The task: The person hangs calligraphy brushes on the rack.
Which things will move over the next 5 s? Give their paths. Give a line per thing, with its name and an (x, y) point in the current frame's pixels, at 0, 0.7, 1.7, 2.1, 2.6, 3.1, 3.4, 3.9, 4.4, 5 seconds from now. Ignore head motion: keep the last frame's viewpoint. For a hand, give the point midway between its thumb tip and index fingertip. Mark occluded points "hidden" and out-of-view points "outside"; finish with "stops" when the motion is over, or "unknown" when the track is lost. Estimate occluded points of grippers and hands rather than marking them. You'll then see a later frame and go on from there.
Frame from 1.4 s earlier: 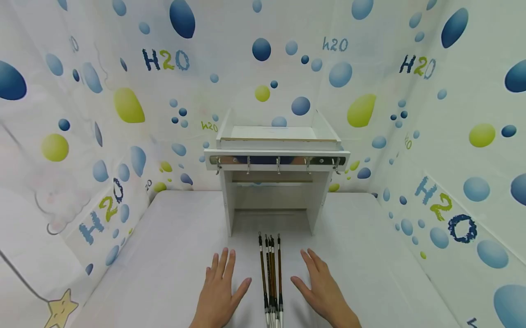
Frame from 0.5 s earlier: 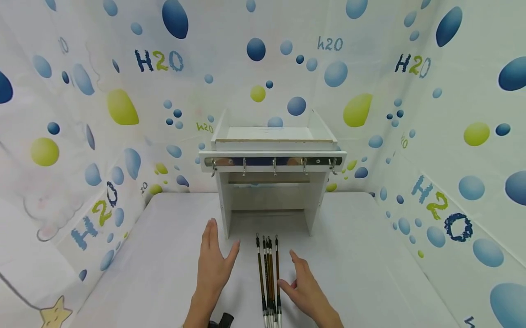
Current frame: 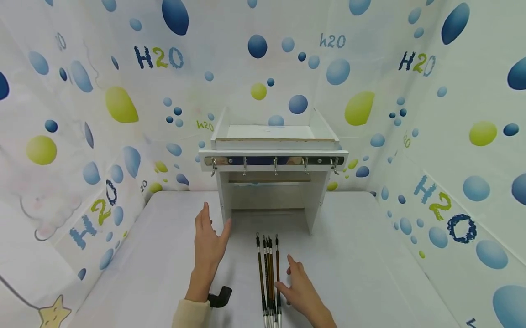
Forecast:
reddish-brown calligraphy brush: (278, 278) (278, 278) (278, 279) (277, 279) (277, 275) (281, 266) (284, 256) (294, 240) (309, 231) (324, 224)
left hand: (211, 212) (214, 190) stops
right hand: (276, 269) (274, 278) (270, 284) (270, 286) (271, 278) (276, 264) (277, 258) (287, 246) (302, 237) (315, 232)

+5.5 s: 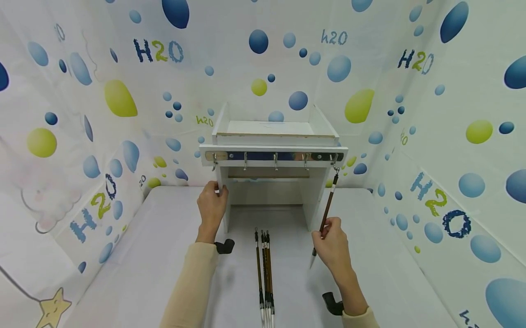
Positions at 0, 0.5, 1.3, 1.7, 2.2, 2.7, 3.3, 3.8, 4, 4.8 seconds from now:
reddish-brown calligraphy brush: (324, 220) (325, 219) (324, 214) (322, 212) stops
right hand: (316, 228) (317, 224) (316, 222) (316, 217) (315, 214) (316, 211) (309, 215) (289, 231) (281, 242) (269, 268)

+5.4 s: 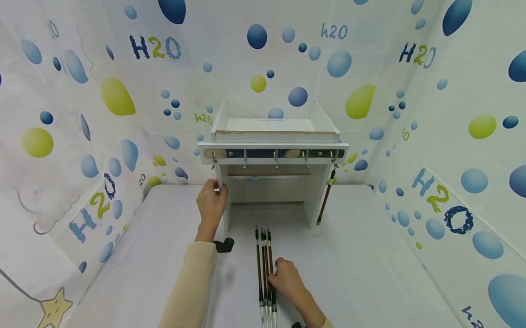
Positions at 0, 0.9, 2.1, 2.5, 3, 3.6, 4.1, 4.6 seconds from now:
large brown calligraphy brush: (271, 276) (273, 276) (290, 248) (295, 237) (303, 226) (304, 222) (302, 220) (301, 214)
right hand: (267, 271) (267, 272) (283, 242) (288, 234) (297, 227) (297, 222) (296, 220) (294, 218)

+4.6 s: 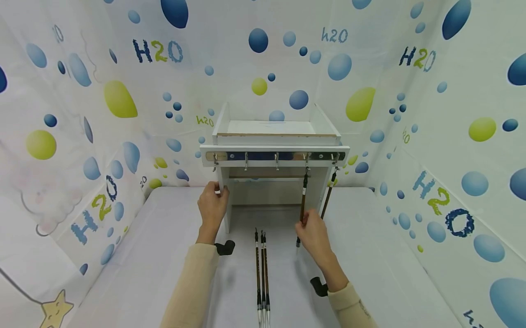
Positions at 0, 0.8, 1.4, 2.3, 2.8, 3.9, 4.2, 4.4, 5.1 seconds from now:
right hand: (295, 220) (295, 216) (294, 216) (273, 248) (266, 262) (261, 275) stops

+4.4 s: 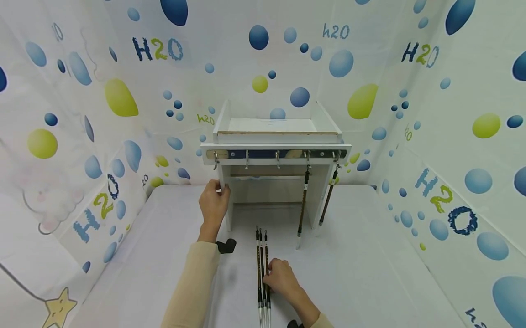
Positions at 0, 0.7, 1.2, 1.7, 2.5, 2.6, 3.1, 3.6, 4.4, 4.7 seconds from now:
slim brown calligraphy brush: (268, 276) (268, 274) (274, 267) (278, 255) (280, 230) (280, 227) (280, 217) stops
right hand: (262, 275) (262, 273) (268, 265) (272, 252) (273, 233) (274, 231) (274, 222) stops

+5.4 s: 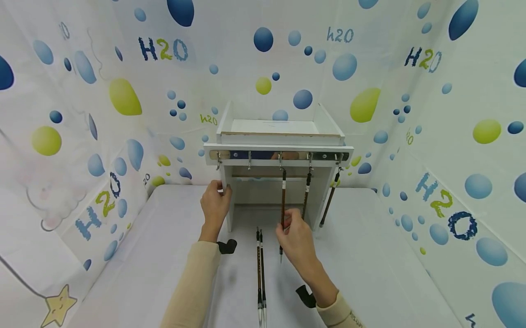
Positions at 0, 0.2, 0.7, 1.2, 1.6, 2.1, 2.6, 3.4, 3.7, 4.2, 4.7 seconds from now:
slim brown calligraphy brush: (283, 218) (283, 218) (282, 219) (282, 218) (281, 215) (279, 209) (278, 206) stops
right hand: (275, 220) (275, 221) (274, 222) (274, 221) (273, 221) (270, 216) (269, 212) (271, 205) (276, 194) (314, 157) (338, 148)

